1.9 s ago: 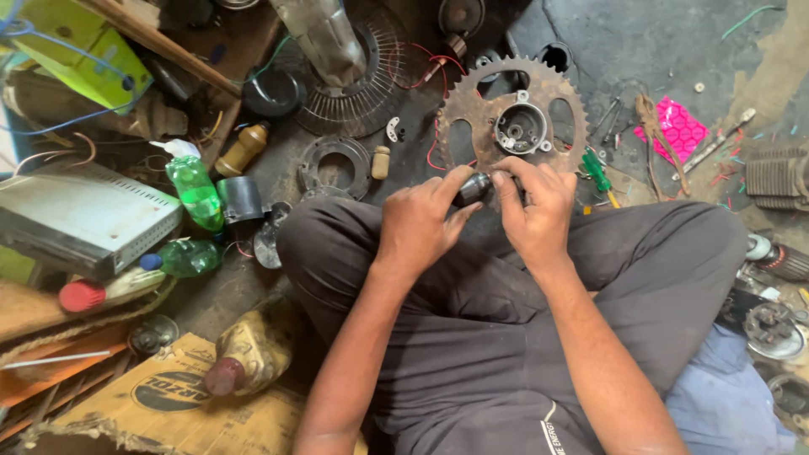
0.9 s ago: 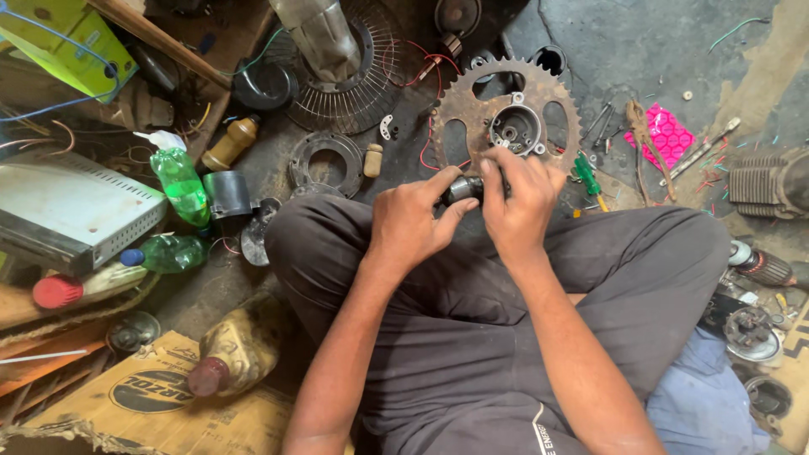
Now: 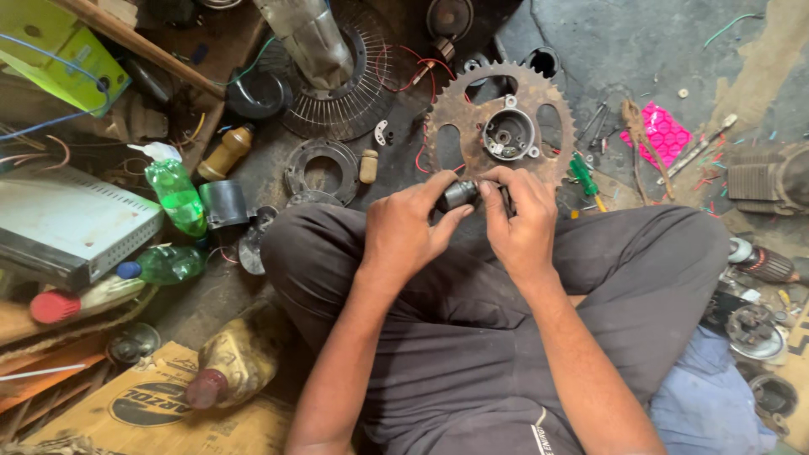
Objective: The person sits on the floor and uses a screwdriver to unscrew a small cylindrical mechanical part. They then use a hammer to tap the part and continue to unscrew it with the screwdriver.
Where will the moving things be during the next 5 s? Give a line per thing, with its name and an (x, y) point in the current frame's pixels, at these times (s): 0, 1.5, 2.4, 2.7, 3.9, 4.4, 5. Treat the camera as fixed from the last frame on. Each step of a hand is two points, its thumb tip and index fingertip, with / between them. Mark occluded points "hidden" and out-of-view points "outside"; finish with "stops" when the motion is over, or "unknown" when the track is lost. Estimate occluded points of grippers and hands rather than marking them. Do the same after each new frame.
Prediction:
folded brown sandpaper piece: (507, 201) (516, 210) (516, 211) (519, 210) (541, 213) (517, 207) (512, 203)
left hand: (470, 209)/(453, 171) (474, 215)/(456, 178) (478, 215)/(458, 178) (478, 221)/(463, 182) (468, 215)/(446, 187) (470, 220)/(463, 182) (472, 218)/(459, 180)
right hand: (483, 184)/(488, 179) (494, 196)/(499, 185) (495, 187)/(499, 182) (495, 187)/(498, 181) (517, 199)/(516, 192) (491, 190)/(493, 183) (489, 188)/(492, 178)

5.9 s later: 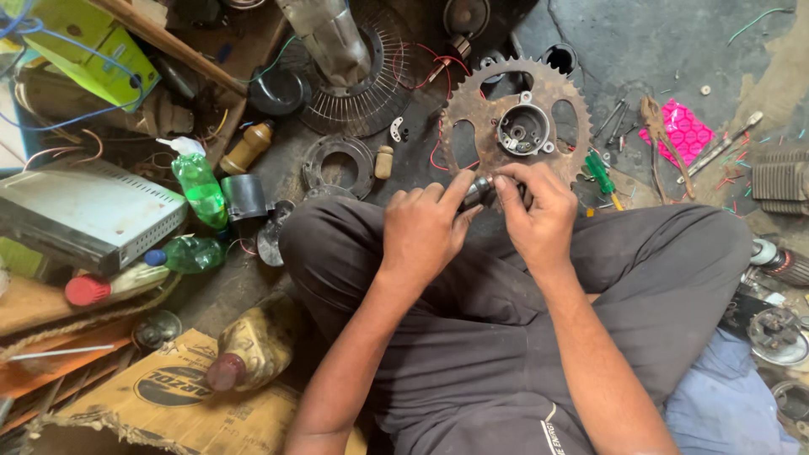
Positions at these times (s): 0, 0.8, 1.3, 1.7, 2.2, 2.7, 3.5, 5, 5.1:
folded brown sandpaper piece: (525, 195) (526, 204) (526, 199) (526, 202) (531, 219) (528, 193) (527, 208) (524, 195) (525, 203)
right hand: (500, 179)/(502, 170) (503, 180)/(505, 173) (502, 178)/(507, 171) (503, 181)/(506, 174) (526, 193)/(527, 187) (507, 178)/(509, 173) stops

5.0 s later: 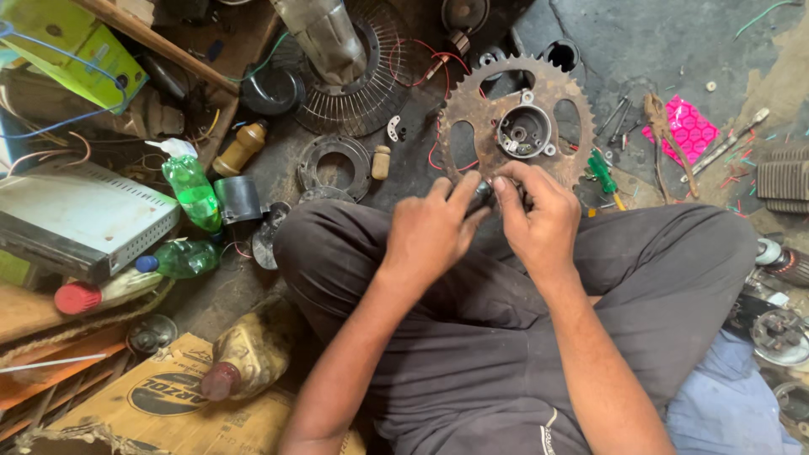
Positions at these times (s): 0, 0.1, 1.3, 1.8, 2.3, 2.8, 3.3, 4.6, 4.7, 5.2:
folded brown sandpaper piece: (523, 197) (524, 205) (523, 196) (516, 184) (528, 219) (524, 199) (562, 213) (522, 197) (524, 192) (541, 227)
right hand: (501, 182)/(503, 175) (500, 182)/(503, 175) (499, 180)/(500, 171) (496, 175)/(497, 164) (523, 195)/(521, 190) (499, 182)/(502, 175) (534, 202)/(537, 193) (503, 181)/(507, 175) (507, 183)/(510, 177) (536, 210)/(541, 191)

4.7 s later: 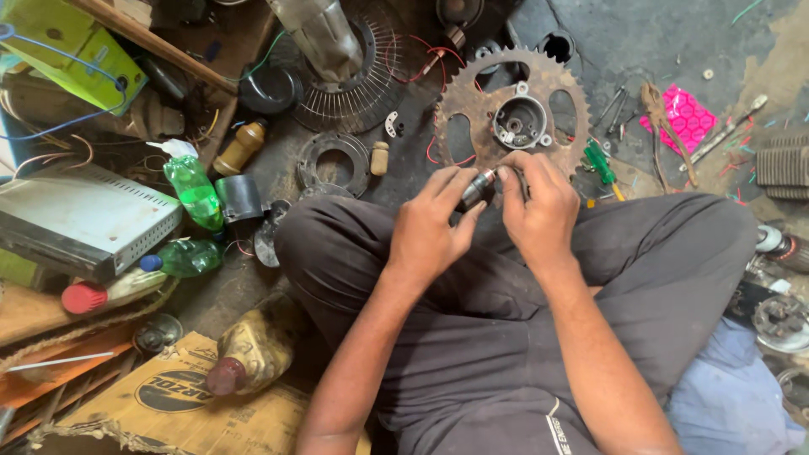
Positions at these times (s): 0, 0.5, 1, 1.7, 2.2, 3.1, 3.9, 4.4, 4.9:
small cylindrical motor armature: (477, 190) (472, 186) (484, 193) (485, 199) stops
folded brown sandpaper piece: (521, 185) (539, 219) (530, 195) (514, 187) (509, 194) hidden (525, 203) (532, 204) hidden
left hand: (479, 207)/(473, 167) (482, 202)/(468, 164) (487, 212)/(482, 173) (491, 211)/(483, 172) stops
right hand: (504, 176)/(507, 170) (533, 203)/(538, 184) (507, 182)/(511, 176) (503, 179)/(505, 170) (507, 179)/(505, 168) (504, 177)/(503, 167) (516, 183)/(519, 173) (510, 180)/(510, 171) (507, 180)/(508, 173)

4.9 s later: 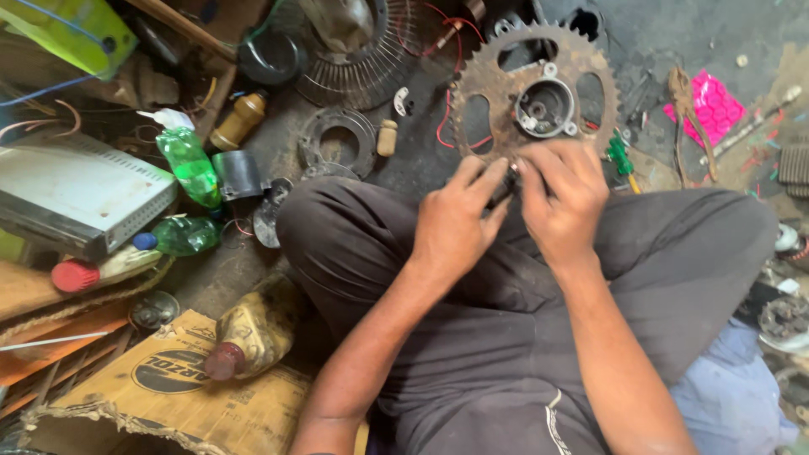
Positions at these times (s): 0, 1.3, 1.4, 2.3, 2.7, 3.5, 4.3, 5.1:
folded brown sandpaper piece: hidden (568, 215) (549, 211) (547, 192) (548, 191) (600, 233) (559, 217) (549, 219)
left hand: (508, 201)/(504, 159) (511, 190)/(497, 155) (510, 195)/(496, 157) (515, 194)/(500, 159) (514, 192)/(501, 158) (512, 187)/(498, 155) (524, 205)/(512, 195) (531, 217)/(524, 194)
right hand: (526, 166)/(527, 159) (575, 185)/(581, 170) (553, 185)/(560, 170) (527, 166)/(533, 159) (527, 164)/(533, 157) (636, 200)/(600, 190) (575, 207)/(552, 193) (531, 220)/(549, 216)

